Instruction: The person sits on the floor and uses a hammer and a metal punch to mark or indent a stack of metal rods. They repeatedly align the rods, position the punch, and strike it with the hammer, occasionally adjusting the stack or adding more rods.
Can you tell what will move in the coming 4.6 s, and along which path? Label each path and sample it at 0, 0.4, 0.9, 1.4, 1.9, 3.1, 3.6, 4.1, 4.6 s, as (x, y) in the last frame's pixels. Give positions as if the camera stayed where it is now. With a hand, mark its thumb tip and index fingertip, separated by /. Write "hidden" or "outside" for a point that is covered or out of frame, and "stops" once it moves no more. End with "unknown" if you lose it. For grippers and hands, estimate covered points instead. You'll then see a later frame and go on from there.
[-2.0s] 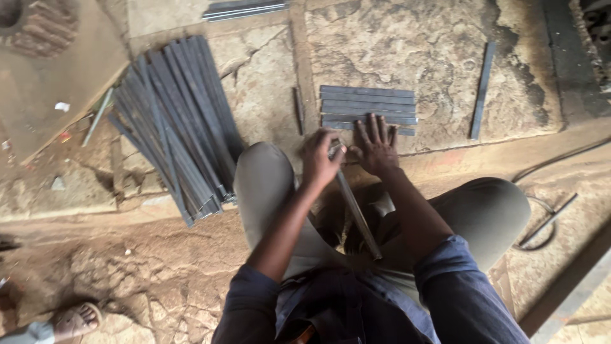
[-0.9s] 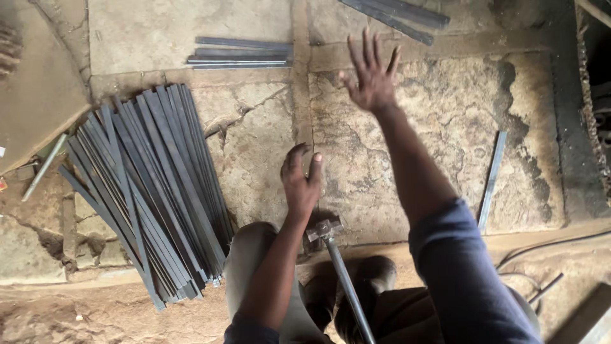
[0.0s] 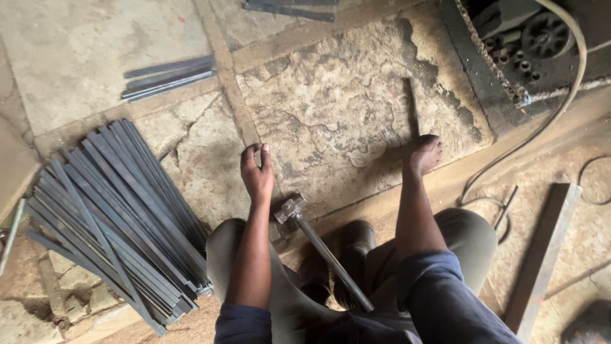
single flat metal strip: (413, 122) (321, 73) (293, 35) (287, 108) (214, 155) (207, 157) (211, 156) (217, 160) (242, 166)
bunch of short flat metal strips: (169, 78) (169, 78) (169, 78) (169, 78) (169, 78) (173, 99) (182, 107) (216, 126) (316, 147)
left hand: (265, 146)/(260, 146) (265, 144)/(260, 143) (264, 146)/(259, 144) (256, 143)/(243, 142) (230, 151)/(241, 150) (228, 156)/(239, 154) (225, 154)/(238, 153) (216, 152)/(227, 150) (226, 155)/(238, 155)
right hand: (415, 138)/(425, 141) (330, 99)/(328, 82) (300, 47)/(296, 31) (319, 120)/(311, 110) (212, 94)/(208, 72) (218, 95)/(204, 82) (225, 106)/(218, 87) (252, 137)/(255, 121) (352, 149)/(342, 129)

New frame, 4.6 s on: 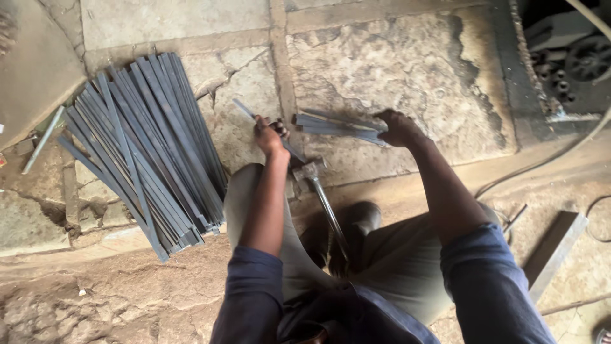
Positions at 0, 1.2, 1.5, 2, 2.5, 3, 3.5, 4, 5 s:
single flat metal strip: (269, 130) (329, 168) (343, 165) (348, 154) (350, 146) (345, 153) stops
left hand: (257, 116)/(267, 120) (295, 153)/(307, 139) (326, 157)/(331, 153) (351, 171)/(349, 162) (316, 139)/(313, 128) (296, 145)/(297, 129) (295, 145)/(294, 135) (301, 143)/(302, 122) (295, 139)/(296, 126)
right hand: (379, 136)/(373, 115) (367, 167)/(363, 159) (386, 160)/(381, 154) (388, 153)/(385, 148) (378, 156)/(383, 139) (382, 146)/(386, 133) (379, 154)/(378, 146) (372, 145)/(376, 128) (370, 149)/(372, 133)

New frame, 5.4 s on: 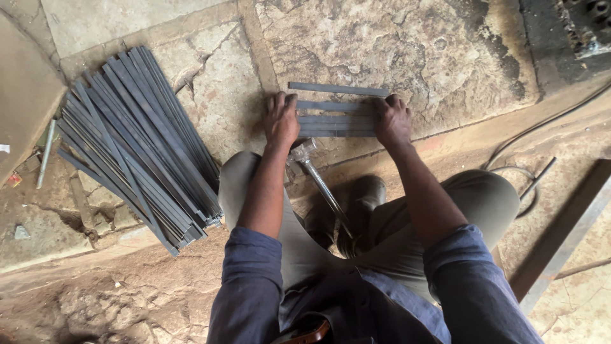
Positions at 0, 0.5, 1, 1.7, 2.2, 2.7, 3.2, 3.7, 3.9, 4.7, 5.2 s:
single flat metal strip: (334, 134) (334, 134) (334, 134) (334, 134) (334, 134) (334, 134) (334, 134) (342, 127) stops
left hand: (294, 114)/(295, 96) (299, 112)/(294, 101) (295, 112)/(296, 109) (293, 113)/(287, 100) (309, 110)/(306, 86) (312, 113)/(301, 91) (305, 137)/(309, 97) (309, 134)/(307, 95) (310, 132)/(303, 93) stops
right hand: (375, 109)/(374, 98) (375, 100)/(376, 93) (373, 109)/(377, 99) (381, 97)/(383, 102) (380, 106)/(382, 90) (374, 105)/(375, 92) (342, 145)/(343, 110) (327, 161)/(341, 128) (329, 158)/(340, 125) stops

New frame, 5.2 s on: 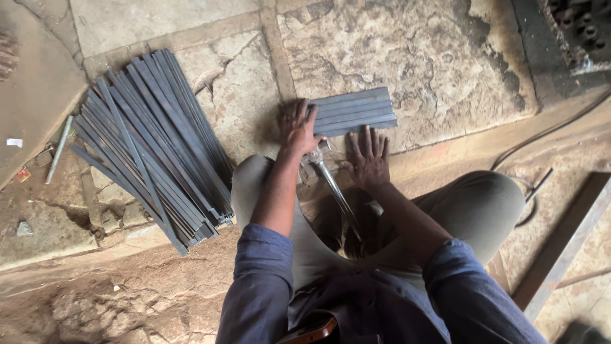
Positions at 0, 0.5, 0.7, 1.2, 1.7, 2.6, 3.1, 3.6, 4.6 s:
left hand: (324, 140)/(314, 103) (324, 144)/(315, 105) (323, 131)/(312, 101) (284, 116)/(276, 106) (292, 121)/(283, 114) (323, 92)/(308, 77) (326, 104)/(313, 94) (324, 105)/(310, 96) (313, 114)/(300, 107)
right hand: (342, 162)/(352, 132) (344, 164)/(352, 133) (343, 165)/(351, 133) (329, 190)/(328, 157) (332, 194)/(331, 161) unknown

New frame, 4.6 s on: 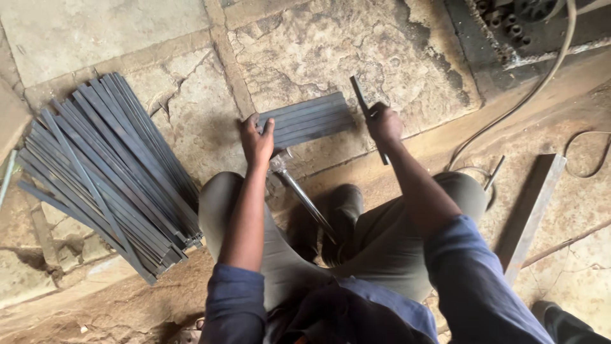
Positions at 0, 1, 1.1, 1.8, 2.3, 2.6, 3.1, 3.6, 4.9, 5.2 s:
single flat metal strip: (368, 120) (356, 123) (355, 122) (354, 121) (354, 120) (355, 119) (363, 115) (387, 104) stops
left hand: (272, 120)/(258, 115) (277, 123)/(254, 113) (277, 123)/(254, 112) (261, 128)/(251, 115) (254, 138)/(254, 126) (253, 140)/(252, 127) (255, 135)/(248, 127) (255, 129)/(244, 122) (257, 137)/(235, 132) (256, 138)/(235, 133)
right hand: (367, 116)/(371, 111) (351, 116)/(352, 115) (351, 115)/(353, 113) (350, 116)/(350, 110) (350, 116)/(350, 110) (351, 114)/(350, 108) (355, 105)/(358, 106) (320, 132)/(319, 97) (310, 143)/(297, 115) (310, 144)/(298, 117)

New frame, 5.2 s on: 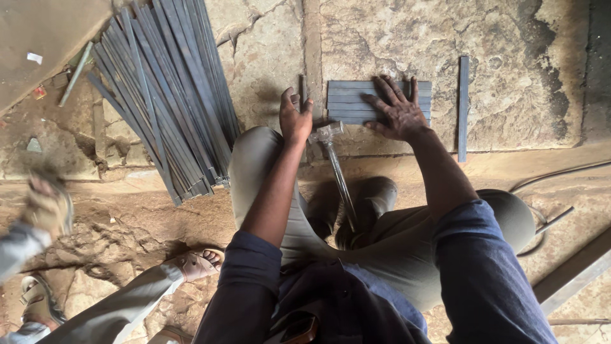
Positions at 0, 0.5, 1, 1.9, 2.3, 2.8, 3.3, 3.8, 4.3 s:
metal-handled hammer: (338, 172) (338, 172) (349, 177) (352, 188) (353, 186) (352, 188) (352, 189) (360, 193) (452, 140)
pointed metal punch: (304, 94) (302, 103) (300, 103) (307, 63) (307, 61) (308, 63) (311, 64) (322, 62) (334, 82)
left hand: (310, 101)/(291, 88) (307, 103)/(301, 98) (306, 89)/(300, 90) (319, 79)/(309, 71) (319, 81)/(310, 71) (320, 81)/(311, 71) (324, 81)/(316, 72) (332, 80)/(328, 69) (338, 92)/(340, 78)
right hand: (364, 128)/(362, 93) (357, 158)/(344, 150) (338, 171)/(346, 163) (336, 183)/(341, 189) (336, 183)/(340, 189) (336, 182)/(341, 188) (336, 182)/(340, 190) (347, 176)/(353, 175) (436, 160)/(446, 138)

